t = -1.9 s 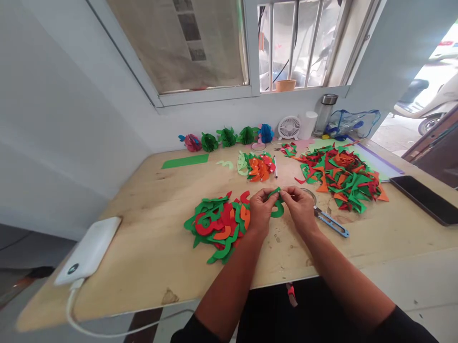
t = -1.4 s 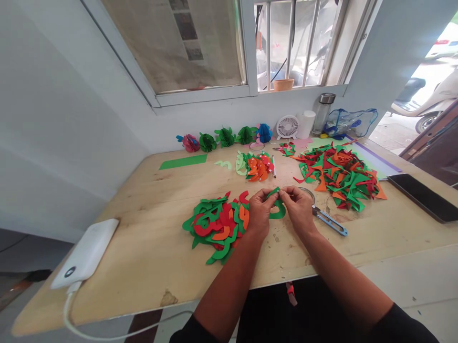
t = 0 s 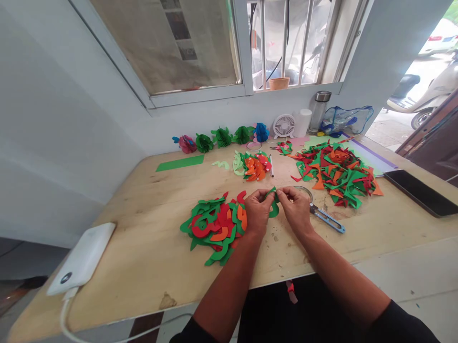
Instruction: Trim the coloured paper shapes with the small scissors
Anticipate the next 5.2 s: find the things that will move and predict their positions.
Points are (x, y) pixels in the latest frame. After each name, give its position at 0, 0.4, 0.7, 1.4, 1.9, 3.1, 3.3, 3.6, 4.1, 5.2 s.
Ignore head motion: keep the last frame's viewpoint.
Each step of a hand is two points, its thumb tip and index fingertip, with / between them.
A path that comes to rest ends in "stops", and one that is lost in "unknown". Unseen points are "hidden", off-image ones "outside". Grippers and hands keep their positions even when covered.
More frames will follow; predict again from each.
left hand: (276, 194)/(275, 193) (274, 192)/(273, 192) (275, 192)/(275, 191) (275, 192)/(276, 191) (276, 193)/(276, 191) (273, 195)/(275, 193) (273, 195)/(275, 193) (274, 195)/(275, 193) (276, 194)/(277, 192) (285, 197)/(282, 199)

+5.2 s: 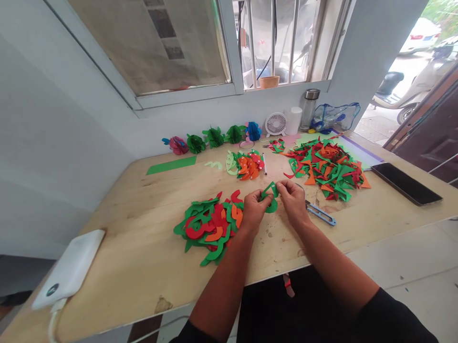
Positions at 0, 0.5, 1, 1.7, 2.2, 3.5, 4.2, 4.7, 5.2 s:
green paper cut-out shape: (270, 196) (271, 196) (271, 196) (272, 195) (271, 196) (267, 192) (274, 193) (265, 187) (268, 188)
left hand: (277, 194)/(274, 196) (276, 193)/(273, 195) (276, 195)/(274, 197) (278, 194)/(274, 196) (278, 194)/(273, 195) (272, 189)/(269, 192) (281, 195)/(278, 199) (269, 188)/(269, 192) (272, 189)/(271, 193)
right hand: (277, 184)/(276, 189) (308, 198)/(303, 197) (308, 201)/(304, 201) (308, 202)/(304, 202) (308, 202)/(308, 203) (272, 192)/(275, 194) (279, 188)/(281, 191) (275, 193)/(276, 196) (273, 196)/(276, 199)

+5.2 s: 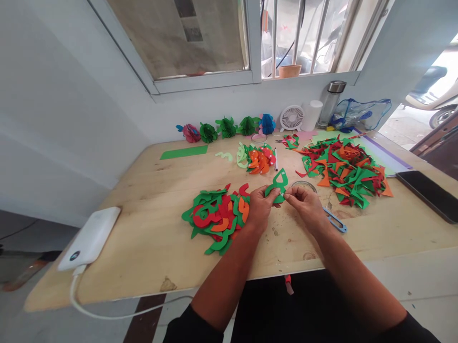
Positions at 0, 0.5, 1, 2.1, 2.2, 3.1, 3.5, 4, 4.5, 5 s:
green paper cut-out shape: (278, 186) (280, 184) (285, 184) (288, 187) (288, 187) (289, 188) (287, 186) (285, 185) (288, 185) (290, 182)
left hand: (283, 187)/(281, 191) (286, 194)/(282, 195) (284, 194)/(283, 190) (282, 196)/(285, 191) (283, 197)/(285, 191) (282, 197)/(286, 193) (286, 196)/(285, 195) (285, 193)/(282, 195) (287, 196)/(285, 196) (290, 194)/(287, 189)

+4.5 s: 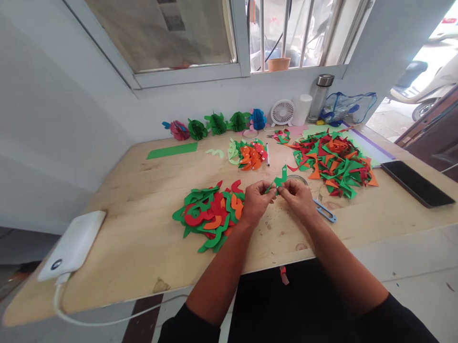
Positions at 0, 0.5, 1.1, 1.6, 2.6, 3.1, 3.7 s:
green paper cut-out shape: (280, 179) (281, 176) (280, 179) (282, 185) (285, 193) (254, 151) hidden
left hand: (278, 190)/(276, 190) (281, 188)/(278, 183) (279, 187)/(276, 184) (283, 190)/(281, 199) (284, 193)/(280, 206) (256, 152)/(256, 162) (241, 199)/(240, 197)
right hand: (279, 189)/(284, 195) (281, 188)/(284, 193) (283, 187)/(281, 189) (283, 184)/(283, 189) (293, 177)/(288, 184) (305, 173)/(296, 176) (298, 176)/(291, 179)

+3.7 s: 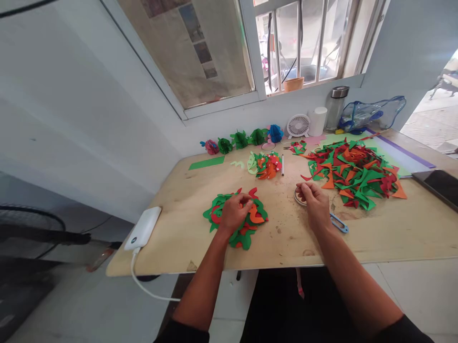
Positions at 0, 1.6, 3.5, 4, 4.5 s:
small blue-handled scissors: (336, 221) (336, 221) (336, 221) (336, 221) (325, 210)
left hand: (253, 203)/(253, 202) (266, 206)/(266, 209) (273, 209)/(270, 204) (271, 215)/(274, 215) (306, 208)/(307, 204)
right hand: (302, 184)/(298, 187) (281, 204)/(278, 205) (286, 203)/(279, 199) (307, 196)/(303, 194) (321, 211)/(324, 210)

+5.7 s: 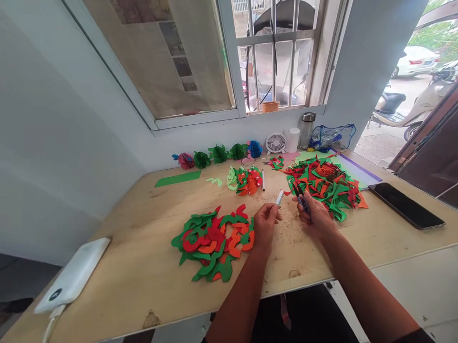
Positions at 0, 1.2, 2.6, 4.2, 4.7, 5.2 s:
thin roll of white tape: (279, 198) (289, 207) (287, 206) hidden (279, 202) (275, 198)
small blue-handled scissors: (301, 198) (310, 196) (310, 199) hidden hidden (283, 191)
left hand: (277, 205)/(280, 211) (292, 217)/(294, 221) (286, 214)/(290, 204) unknown
right hand: (304, 192)/(295, 201) (300, 200)/(306, 204) (300, 202)/(303, 205) unknown

